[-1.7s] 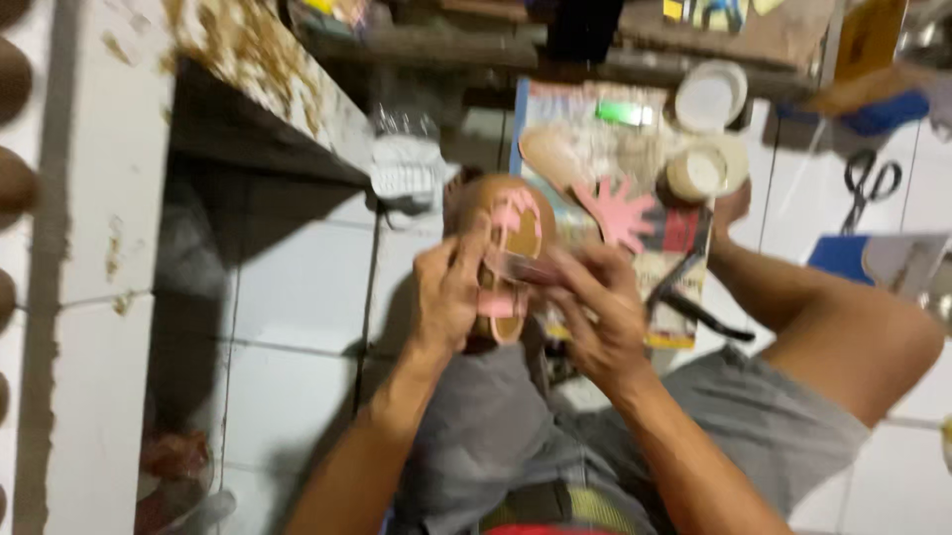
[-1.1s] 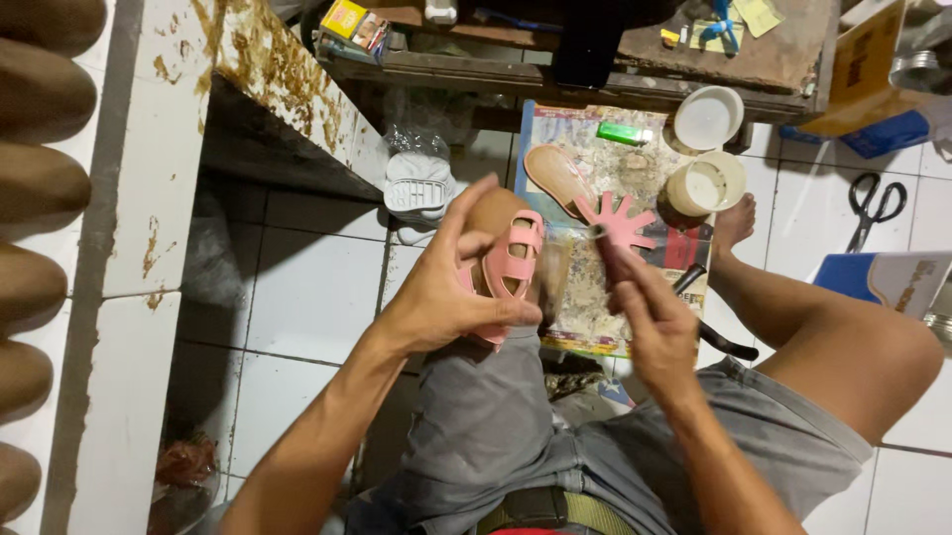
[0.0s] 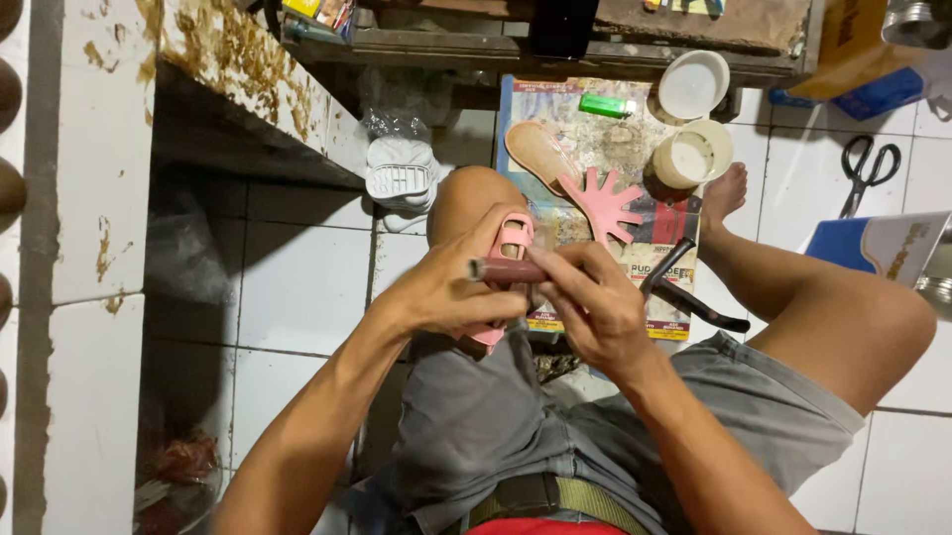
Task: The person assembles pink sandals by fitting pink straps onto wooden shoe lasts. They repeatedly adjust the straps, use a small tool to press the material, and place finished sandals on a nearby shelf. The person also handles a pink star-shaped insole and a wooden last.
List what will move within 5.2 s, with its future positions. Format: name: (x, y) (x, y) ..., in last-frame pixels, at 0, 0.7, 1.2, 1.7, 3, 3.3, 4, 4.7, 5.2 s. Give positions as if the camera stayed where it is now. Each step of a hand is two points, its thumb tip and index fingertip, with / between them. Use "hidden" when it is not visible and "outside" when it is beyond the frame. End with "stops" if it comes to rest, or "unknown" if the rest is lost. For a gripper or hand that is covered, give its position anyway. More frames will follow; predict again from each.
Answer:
pink strappy sandal on a last: (503, 275) (493, 282) (502, 238) (515, 235) (516, 257) (515, 270) (524, 266) (517, 237) (608, 329)
maroon and white tube tool: (510, 270) (506, 279) (563, 236) (517, 253) (542, 282) (571, 270) (556, 245) (577, 241) (603, 208)
left hand: (520, 300)/(530, 222) (498, 309)/(526, 240) (517, 284)/(526, 184) (525, 284)/(537, 193) (524, 298)/(534, 217) (527, 304)/(541, 227) (539, 289)/(545, 216) (532, 278)/(532, 192) (634, 359)/(625, 261)
right hand: (566, 286)/(562, 254) (547, 291)/(544, 260) (575, 262)/(575, 229) (563, 272)/(565, 240) (568, 279)/(567, 244) (581, 281)/(581, 248) (576, 280)/(581, 243) (576, 259)/(584, 228) (562, 246)/(565, 219)

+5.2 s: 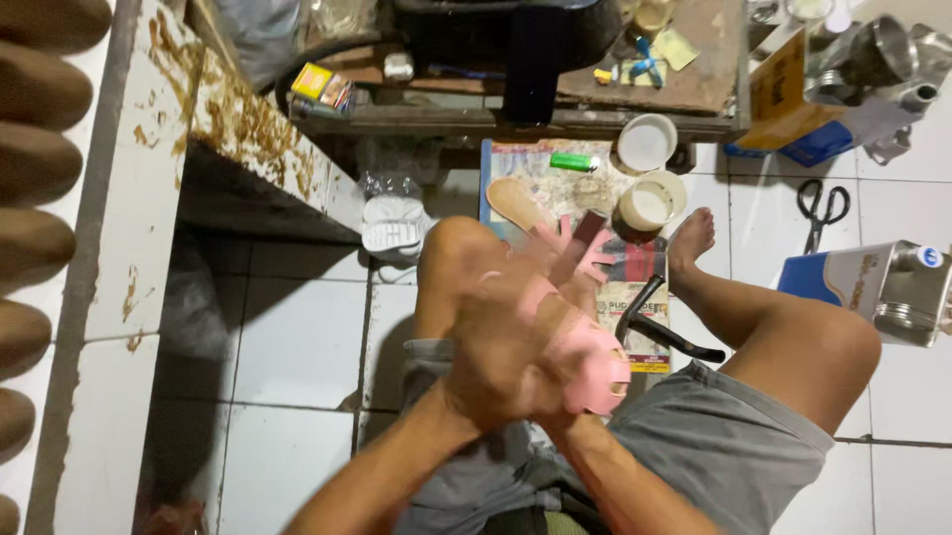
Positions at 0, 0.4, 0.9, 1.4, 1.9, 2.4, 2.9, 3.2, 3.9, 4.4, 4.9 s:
pink strappy sandal on a last: (577, 351) (477, 308) (493, 309) (486, 319) (462, 298) (475, 291) (470, 304) (471, 306) (468, 310) (476, 314) (463, 315)
maroon and white tube tool: (576, 250) (549, 310) (513, 379) (560, 343) (527, 319) (507, 355) (520, 298) (503, 321) (532, 281) (491, 291) (514, 290)
left hand: (603, 377)/(586, 289) (467, 265)/(489, 258) (479, 268)/(496, 260) (481, 272)/(497, 264) (449, 259)/(444, 234) (461, 260)/(453, 237) (459, 266)/(457, 243) (465, 269)/(461, 246) (463, 276)/(461, 255) (467, 275)/(465, 252) (459, 282)/(460, 260)
right hand: (542, 285)/(544, 261) (556, 334)/(556, 304) (566, 369)/(561, 348) (573, 359)/(567, 330) (543, 342)/(537, 310) (543, 351)/(532, 324) (541, 321)/(534, 288) (538, 330)/(525, 300) (547, 297)/(536, 267) (540, 301)/(530, 270) (540, 309)/(536, 278)

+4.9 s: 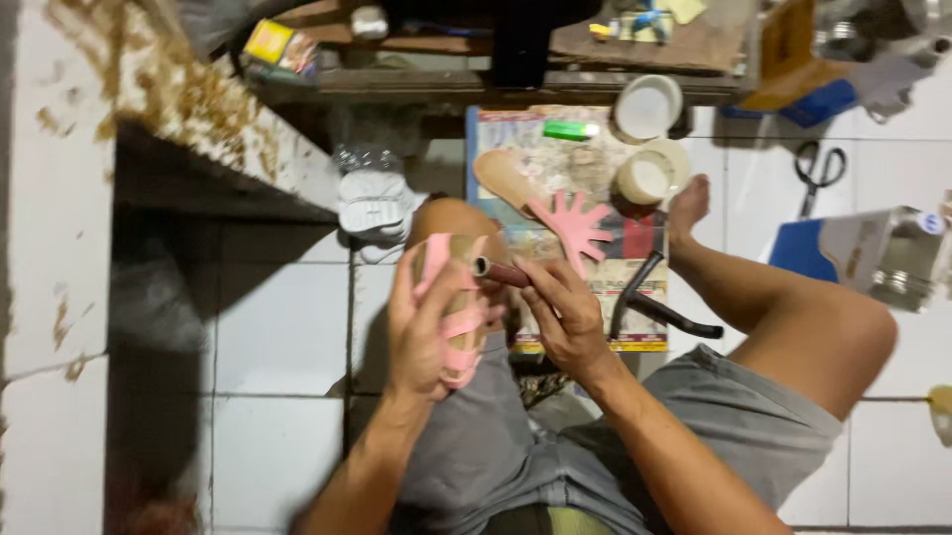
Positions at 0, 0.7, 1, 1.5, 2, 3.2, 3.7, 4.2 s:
pink strappy sandal on a last: (455, 306) (578, 165) (592, 173) stops
maroon and white tube tool: (507, 273) (542, 300) (543, 300) (566, 318) hidden hidden hidden hidden
tan insole with pink edging: (506, 180) (506, 180) (492, 171) (469, 157) (325, 274) (537, 263) (546, 246) (500, 231)
bare wooden shoe last: hidden (500, 300) (500, 300) (501, 282) (527, 277) (580, 333) (576, 316) (523, 295)
left hand: (450, 270)/(448, 244) (594, 218)/(623, 209) (546, 172)/(548, 120) (479, 164)/(464, 146) (305, 295)/(307, 254) (625, 413)/(532, 258) (621, 407)/(540, 248) (546, 350)/(486, 233)
right hand: (535, 292)/(530, 260) (546, 303)/(554, 295) (558, 289)/(564, 291) (481, 320)/(506, 255) (548, 286)/(528, 273) (591, 378)/(635, 329) (591, 371)/(632, 327) (570, 342)/(590, 298)

